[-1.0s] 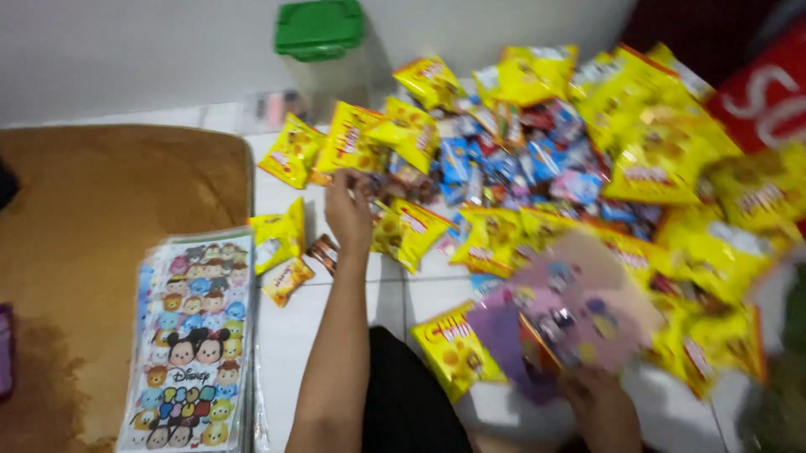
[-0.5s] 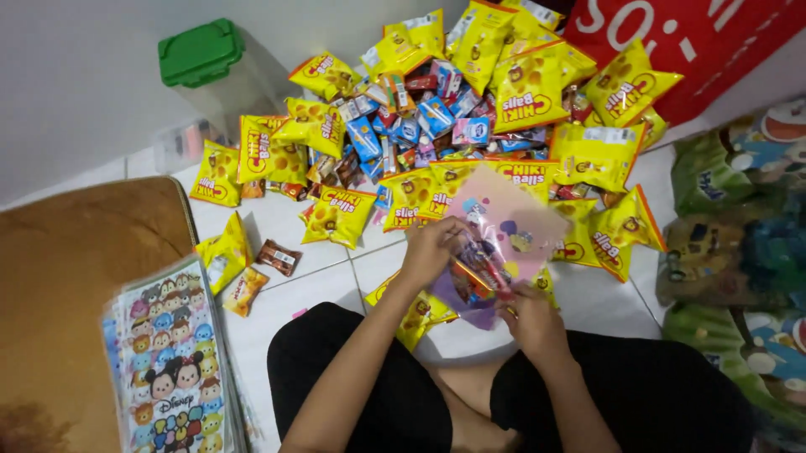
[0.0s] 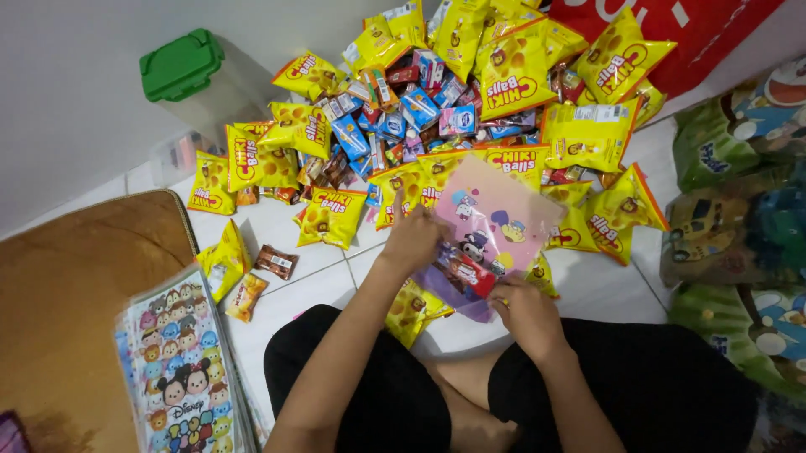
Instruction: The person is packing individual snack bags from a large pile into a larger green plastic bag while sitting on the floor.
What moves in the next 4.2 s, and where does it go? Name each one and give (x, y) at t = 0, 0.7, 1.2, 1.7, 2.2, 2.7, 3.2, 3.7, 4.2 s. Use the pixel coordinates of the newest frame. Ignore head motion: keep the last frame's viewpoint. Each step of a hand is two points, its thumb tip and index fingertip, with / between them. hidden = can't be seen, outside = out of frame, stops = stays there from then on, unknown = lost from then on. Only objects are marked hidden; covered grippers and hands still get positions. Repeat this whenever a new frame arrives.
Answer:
pink and purple cartoon plastic bag: (489, 237) (482, 238) (452, 263) (449, 356) (446, 354) (460, 319) (449, 316) (438, 333) (435, 330)
yellow Chiki Balls snack bag: (540, 274) (540, 274) (540, 274) (540, 274) (540, 274) (535, 282) (703, 146) (494, 207) hidden
red and orange wrapped snack bars: (472, 276) (460, 275) (457, 292) hidden hidden hidden hidden hidden hidden
left hand: (441, 241)/(447, 241) (415, 249)/(419, 250) (379, 270)/(386, 280) (314, 304)/(332, 311) (363, 303)/(348, 305) (385, 301)/(390, 293) (369, 297)/(394, 256) (359, 305)/(376, 267) (355, 307)/(381, 266)
right hand: (491, 305)/(489, 301) (490, 294)/(485, 291) (532, 301)/(527, 294) (593, 311)/(583, 300) (555, 297)/(557, 287) (542, 231)/(551, 233) (722, 214)/(748, 137) (527, 228)/(538, 187) (471, 300)/(481, 235)

